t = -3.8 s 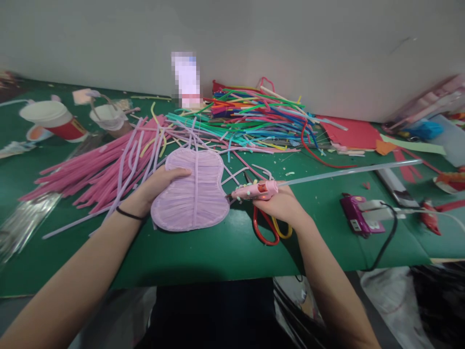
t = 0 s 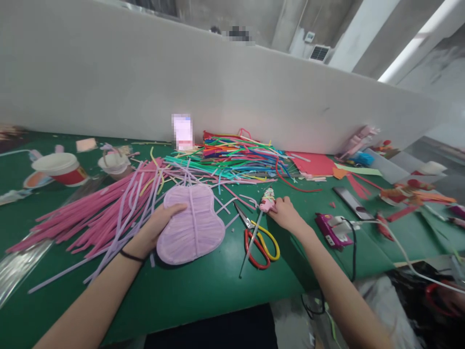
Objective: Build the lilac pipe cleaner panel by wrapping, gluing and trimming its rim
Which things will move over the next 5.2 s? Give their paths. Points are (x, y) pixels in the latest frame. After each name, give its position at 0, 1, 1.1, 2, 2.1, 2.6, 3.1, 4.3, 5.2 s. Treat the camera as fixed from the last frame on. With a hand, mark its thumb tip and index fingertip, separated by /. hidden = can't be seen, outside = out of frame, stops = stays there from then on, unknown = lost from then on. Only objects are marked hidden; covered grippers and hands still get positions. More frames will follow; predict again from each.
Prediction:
lilac pipe cleaner panel: (191, 226) (174, 280) (163, 278) (189, 268) (190, 267) (192, 266) (193, 251) (202, 198) (201, 198)
pink hot glue gun: (269, 203) (258, 200) stops
long lilac pipe cleaner: hidden hidden (183, 192) (207, 156) (208, 154) (193, 156) (203, 178) (276, 148) (278, 154)
left hand: (190, 206)/(190, 197) (157, 263)/(153, 245) (144, 265)/(142, 247) (172, 262)/(168, 241) (172, 258)/(170, 239) (166, 252)/(168, 234) (179, 222)/(180, 207) (211, 180)/(211, 175) (207, 180)/(209, 174)
right hand: (269, 210)/(273, 207) (203, 187)/(202, 188) (184, 187)/(185, 188) (222, 153)/(217, 151) (226, 147)/(222, 146) (213, 133)/(209, 137) (223, 173)/(222, 175) (299, 133)/(285, 146) (288, 148)/(274, 155)

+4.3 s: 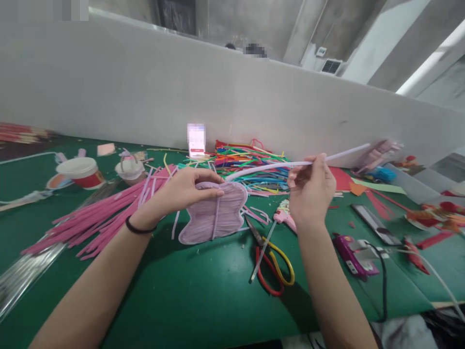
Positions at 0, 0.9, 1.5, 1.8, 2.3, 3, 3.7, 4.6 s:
long lilac pipe cleaner: (298, 164) (300, 171) (315, 169) (316, 169) (313, 174) (307, 178) (301, 207) (277, 211)
left hand: (226, 194)/(225, 187) (222, 193)/(224, 186) (219, 184)/(222, 185) (223, 185)/(222, 185) (220, 188)/(220, 186) (221, 184)/(218, 185) (219, 184)/(214, 184) (215, 182)/(212, 184)
right hand: (325, 150)/(306, 162) (311, 164)/(293, 170) (319, 165)/(296, 170) (317, 166)/(295, 171) (313, 171)/(293, 176) (295, 175)/(289, 176) (274, 197)/(273, 196) (263, 204)/(262, 201)

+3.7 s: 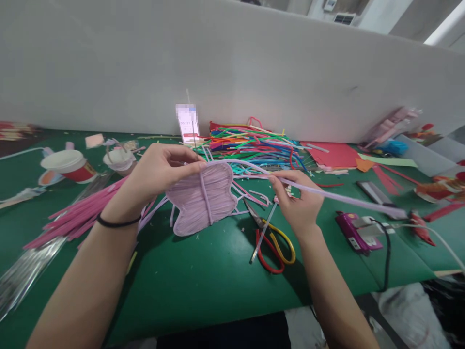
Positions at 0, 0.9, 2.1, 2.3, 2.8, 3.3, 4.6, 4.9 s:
lilac pipe cleaner panel: (204, 198) (202, 198) (201, 199) (200, 200) (199, 199) (196, 202) (190, 203) (189, 204)
long lilac pipe cleaner: (302, 187) (275, 193) (266, 197) (259, 198) (252, 208) (246, 213) (238, 217) (238, 219)
left hand: (209, 167)/(204, 168) (204, 165)/(202, 168) (202, 171)/(197, 169) (198, 171)/(194, 170) (197, 172)/(192, 172) (192, 179)/(198, 170) (195, 180)/(194, 169) (198, 180)/(199, 173)
right hand: (271, 178)/(270, 177) (261, 187)/(260, 183) (256, 193)/(249, 189) (252, 196)/(245, 193) (244, 205)/(238, 201) (239, 210)/(232, 206) (229, 217)/(224, 206) (229, 216)/(223, 208)

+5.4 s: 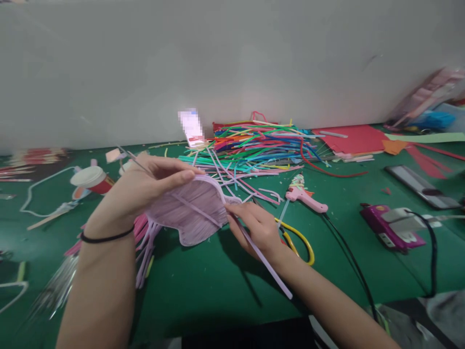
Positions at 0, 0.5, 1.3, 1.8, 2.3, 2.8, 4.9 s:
left hand: (196, 175)/(198, 174) (181, 177)/(195, 177) (170, 198)/(162, 186) (188, 200)/(181, 193) (180, 206)/(180, 198) (164, 213)/(172, 201) unknown
right hand: (232, 219)/(224, 209) (234, 218)/(225, 207) (239, 215)/(232, 202) (241, 213)/(233, 202) (240, 216)/(231, 204) (232, 218)/(224, 208) (290, 191)/(273, 166)

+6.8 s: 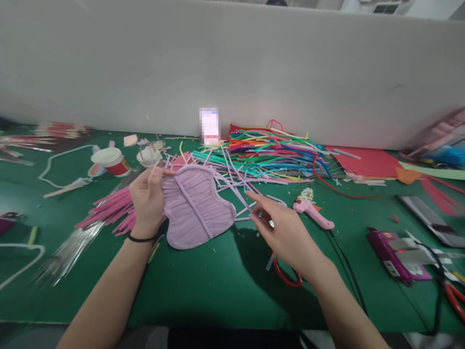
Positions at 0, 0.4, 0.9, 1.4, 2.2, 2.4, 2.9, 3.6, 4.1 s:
long lilac pipe cleaner: (237, 192) (227, 204) (232, 197) (245, 186) (224, 198) (225, 197) (225, 194) stops
left hand: (157, 169)/(173, 177) (154, 171)/(172, 176) (159, 185)/(172, 185) (165, 192)/(177, 189) (163, 192)/(177, 190) (163, 193)/(178, 190) (159, 191)/(178, 188) (157, 189)/(179, 187) (170, 199)/(183, 192)
right hand: (254, 216)/(243, 195) (244, 227)/(230, 214) (240, 222)/(237, 199) (252, 195)/(253, 183) (232, 222)/(223, 207) (231, 220)/(223, 205) (230, 219)/(223, 201) (233, 222)/(223, 199) (235, 223)/(227, 200)

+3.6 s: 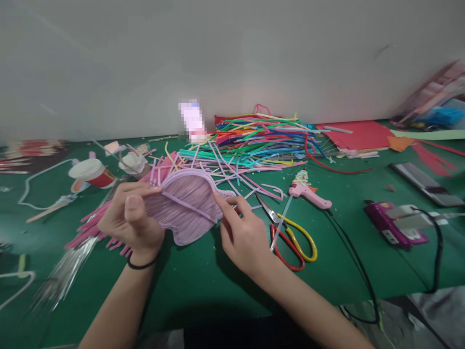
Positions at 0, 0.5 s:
left hand: (134, 198)/(160, 191) (151, 206)/(166, 196)

